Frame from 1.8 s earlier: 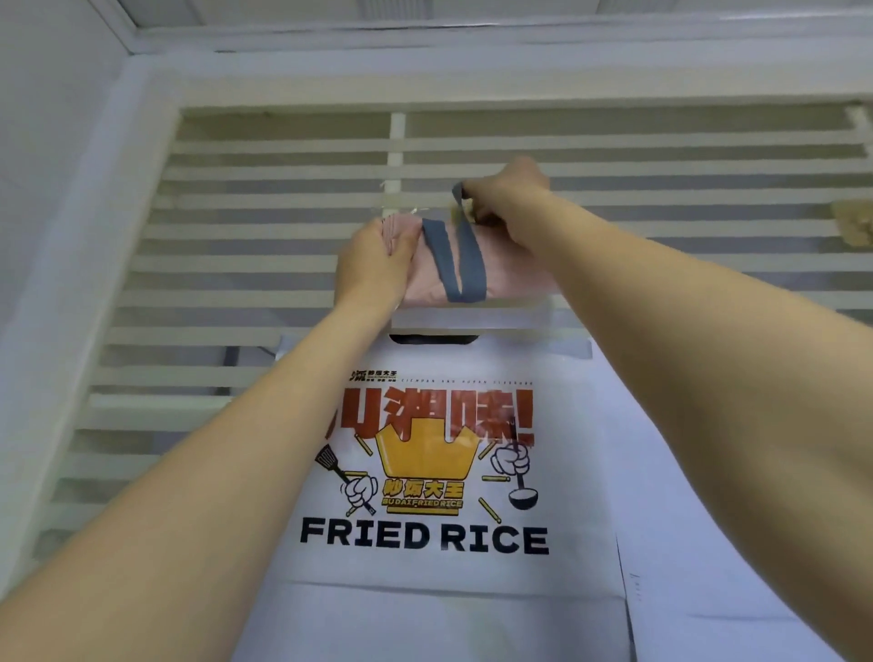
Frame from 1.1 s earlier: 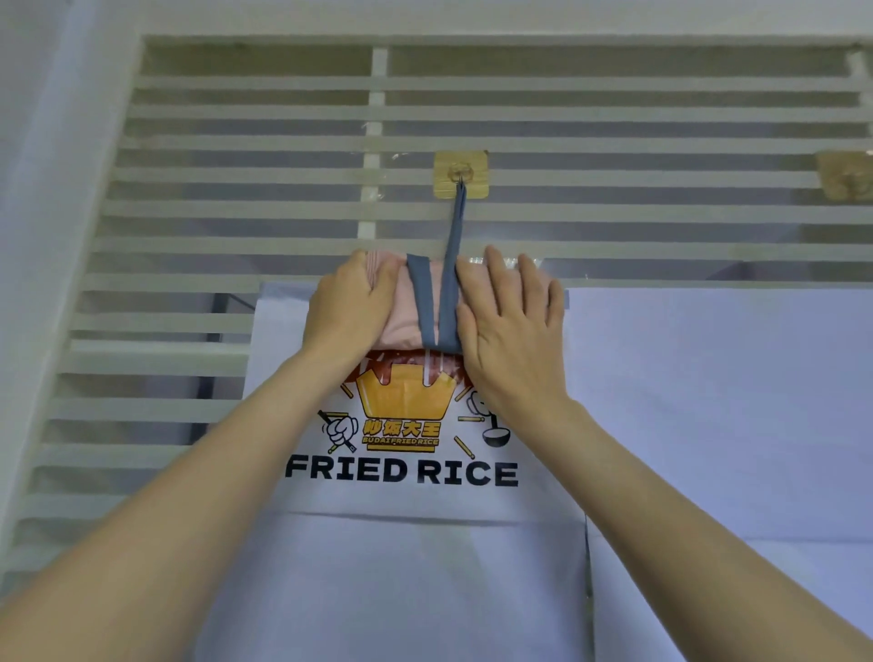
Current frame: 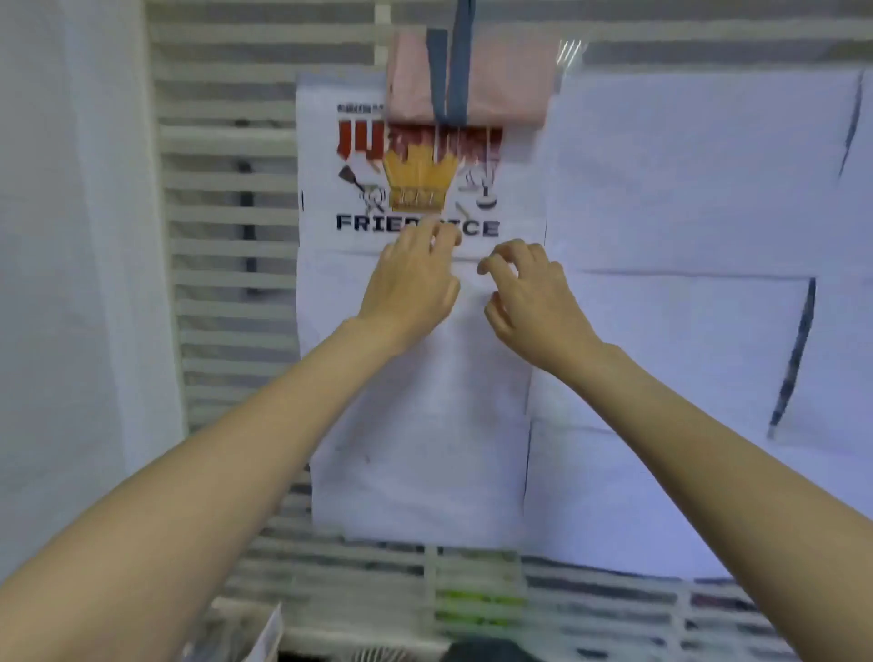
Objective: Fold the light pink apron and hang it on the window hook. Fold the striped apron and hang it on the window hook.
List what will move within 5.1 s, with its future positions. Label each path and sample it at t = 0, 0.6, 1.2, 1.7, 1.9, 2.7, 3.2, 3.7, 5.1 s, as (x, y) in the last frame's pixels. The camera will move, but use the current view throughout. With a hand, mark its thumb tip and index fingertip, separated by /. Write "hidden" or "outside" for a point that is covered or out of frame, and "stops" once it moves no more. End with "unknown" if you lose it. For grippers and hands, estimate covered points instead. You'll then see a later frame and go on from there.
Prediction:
beige and white striped apron: hidden outside outside outside (740, 347) outside outside outside outside
left hand: (437, 277)/(445, 248) outside outside (389, 491)/(398, 474) (500, 259)/(501, 235) outside outside (700, 628)/(727, 652) (733, 520)/(700, 506)
right hand: (505, 298)/(491, 279) outside outside (662, 514)/(632, 532) outside outside outside outside outside

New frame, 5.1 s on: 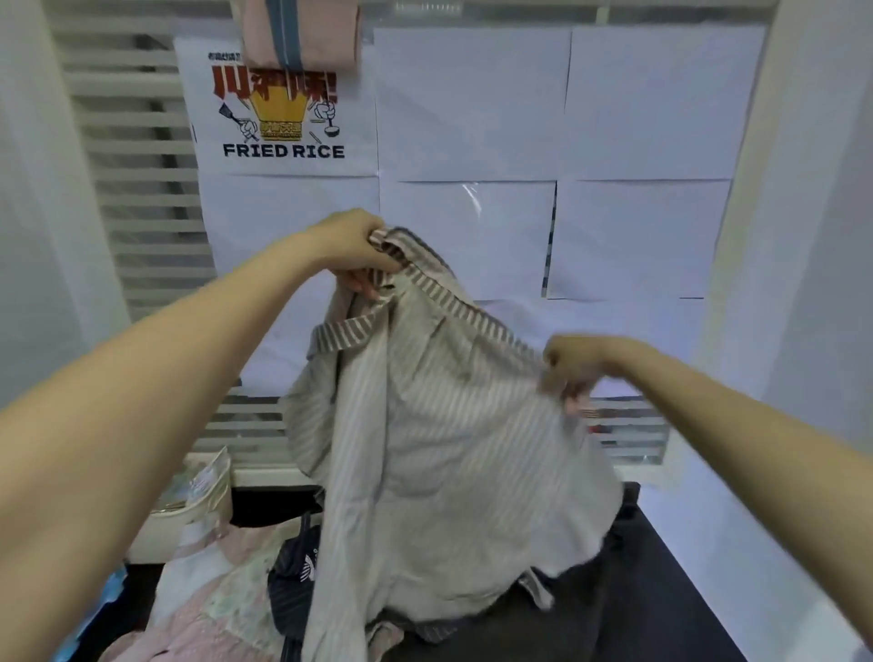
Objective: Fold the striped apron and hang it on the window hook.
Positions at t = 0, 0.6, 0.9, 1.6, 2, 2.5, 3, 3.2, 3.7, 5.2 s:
beige and white striped apron: (443, 457) (584, 491) (635, 410) (571, 591) (591, 594) (604, 600) (506, 560) (522, 576) (519, 595) (560, 603)
left hand: (399, 266)/(384, 260) (458, 442)/(443, 430) (553, 412)/(536, 421) (501, 565)/(509, 572) (469, 544)/(469, 578) (501, 474)/(499, 479) (351, 533)/(338, 496) (440, 661)/(451, 643) outside (431, 635)/(439, 647)
right hand: (545, 387)/(562, 391) (686, 390)/(690, 391) (637, 226)/(644, 222) (483, 537)/(504, 569) (537, 503)/(527, 526) (565, 493)/(563, 518) (432, 574)/(441, 576) (466, 595)/(469, 593) outside (676, 614)/(667, 610)

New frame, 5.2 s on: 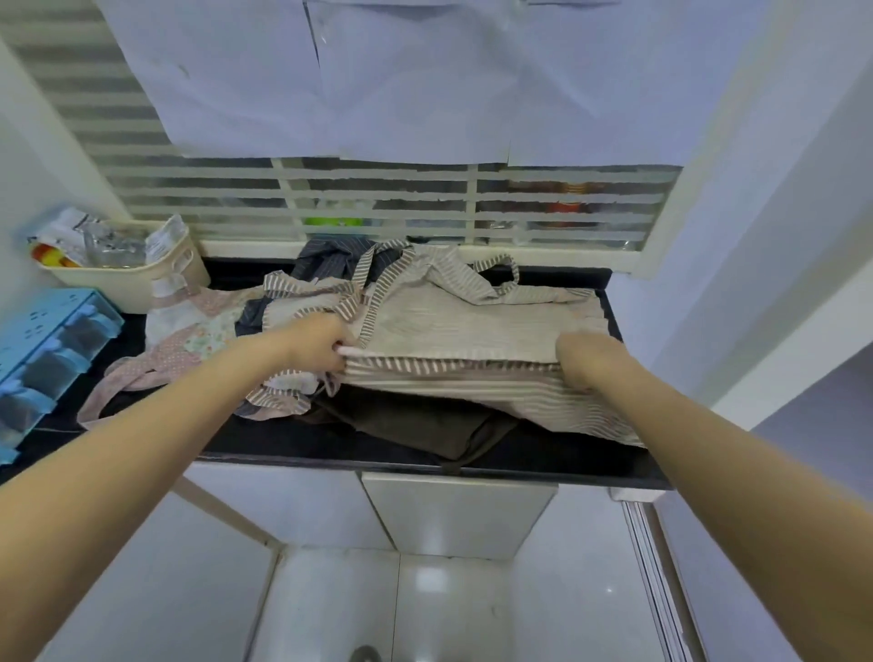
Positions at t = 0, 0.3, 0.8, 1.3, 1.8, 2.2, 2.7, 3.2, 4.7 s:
beige and white striped apron: (464, 348) (462, 361) (457, 350) (457, 350) (440, 345) (438, 351) (428, 340) (437, 350) (446, 361)
left hand: (336, 362)/(338, 370) (334, 396)/(338, 395) (380, 333)/(368, 342) (381, 359)/(364, 360) (345, 348)/(330, 348) (321, 366)/(334, 375) (366, 210)/(380, 234) (386, 324)/(381, 317) (389, 358)/(415, 339)
right hand: (577, 365)/(573, 363) (595, 428)/(589, 418) (583, 372)/(587, 377) (487, 359)/(489, 351) (428, 376)/(443, 349) (376, 409)/(392, 368) (377, 392)/(382, 379) (469, 277)/(469, 266) (504, 382)/(498, 343)

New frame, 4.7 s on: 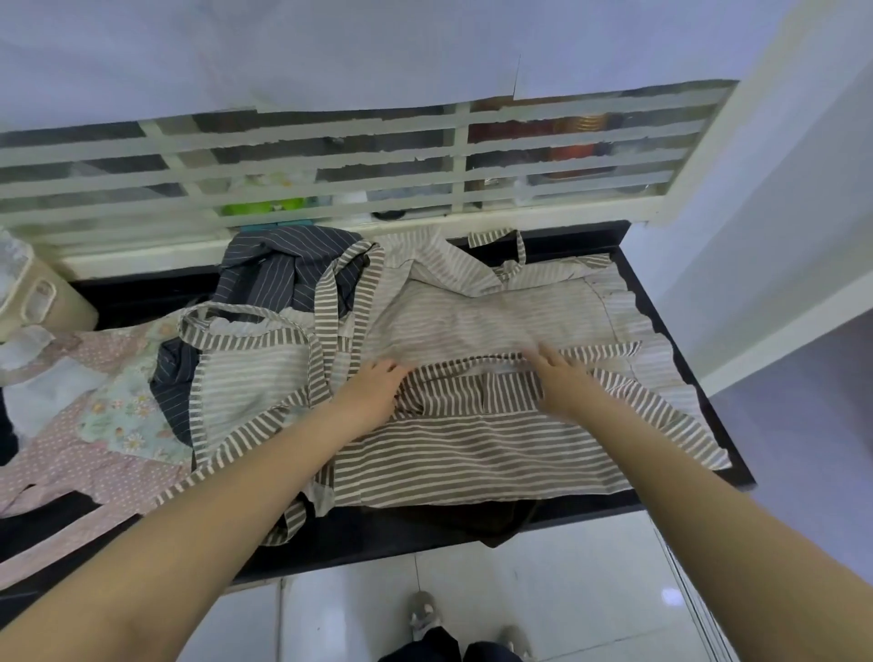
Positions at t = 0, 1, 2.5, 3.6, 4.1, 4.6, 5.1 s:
beige and white striped apron: (464, 382) (473, 370) (464, 395) (462, 391) (455, 401) (463, 410) (480, 399)
left hand: (390, 393)/(417, 358) (438, 250)/(461, 228) (398, 372)/(402, 362) (351, 329)/(337, 298) (303, 378)/(300, 376) (385, 379)/(391, 373) (397, 353)/(416, 332)
right hand: (543, 398)/(523, 346) (525, 281)/(520, 262) (599, 363)/(593, 360) (448, 337)/(446, 336) (516, 353)/(526, 345) (506, 354)/(517, 354) (518, 281)/(525, 286)

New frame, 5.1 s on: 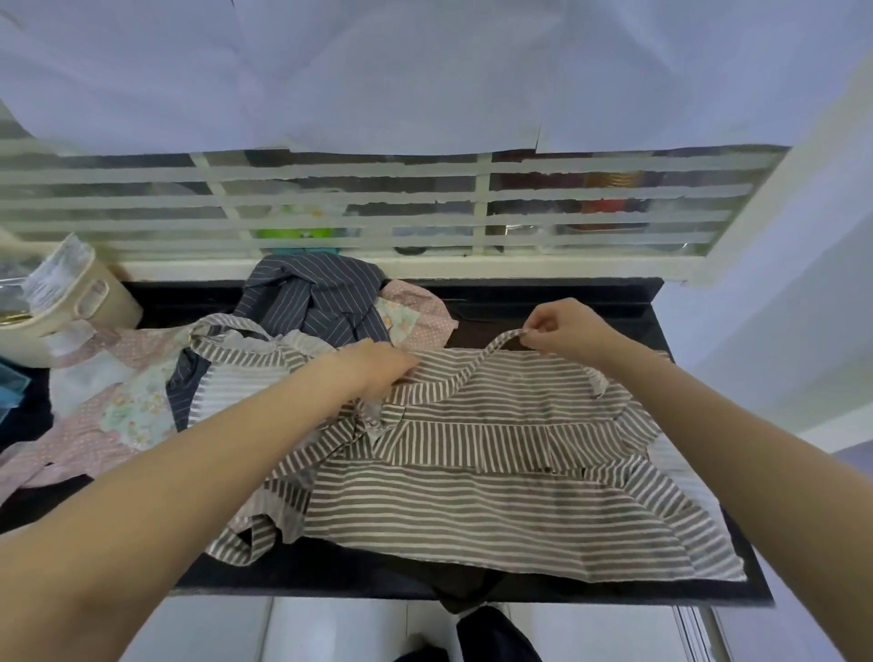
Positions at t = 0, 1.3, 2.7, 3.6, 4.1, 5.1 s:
beige and white striped apron: (464, 450) (467, 447) (464, 445) (461, 426) (462, 443) (481, 429)
left hand: (389, 390)/(413, 370) (352, 343)/(362, 351) (363, 419)/(363, 398) (362, 412)/(386, 380) (377, 409)/(380, 406) (378, 330)/(380, 317)
right hand: (518, 335)/(525, 341) (506, 349)/(496, 353) (549, 404)/(562, 381) (408, 453)/(381, 404) (599, 435)/(593, 431) (602, 332)/(604, 332)

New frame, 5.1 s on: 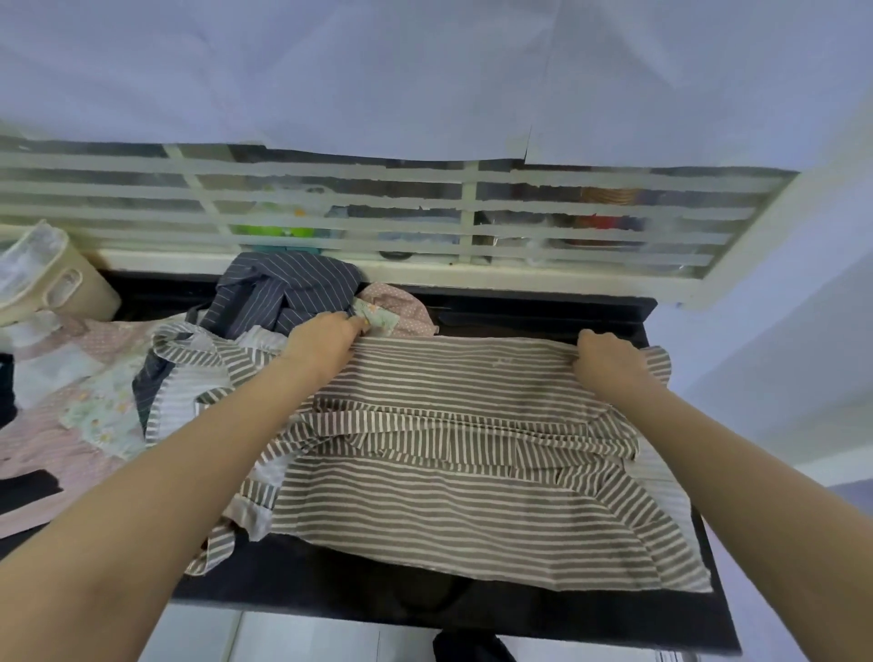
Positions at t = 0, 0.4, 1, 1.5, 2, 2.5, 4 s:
beige and white striped apron: (450, 450) (418, 507) (418, 515) (412, 511) (403, 523) (400, 511) (388, 522)
left hand: (351, 340)/(355, 326) (289, 516)/(308, 488) (323, 542)/(325, 518) (331, 549)/(327, 536) (340, 459)/(369, 429) (328, 462)/(331, 433) (167, 452)/(169, 419)
right hand: (585, 357)/(587, 357) (623, 485)/(618, 490) (560, 554)/(551, 517) (494, 580)/(496, 575) (458, 506)/(472, 520) (411, 573)/(400, 458) (241, 463)/(254, 465)

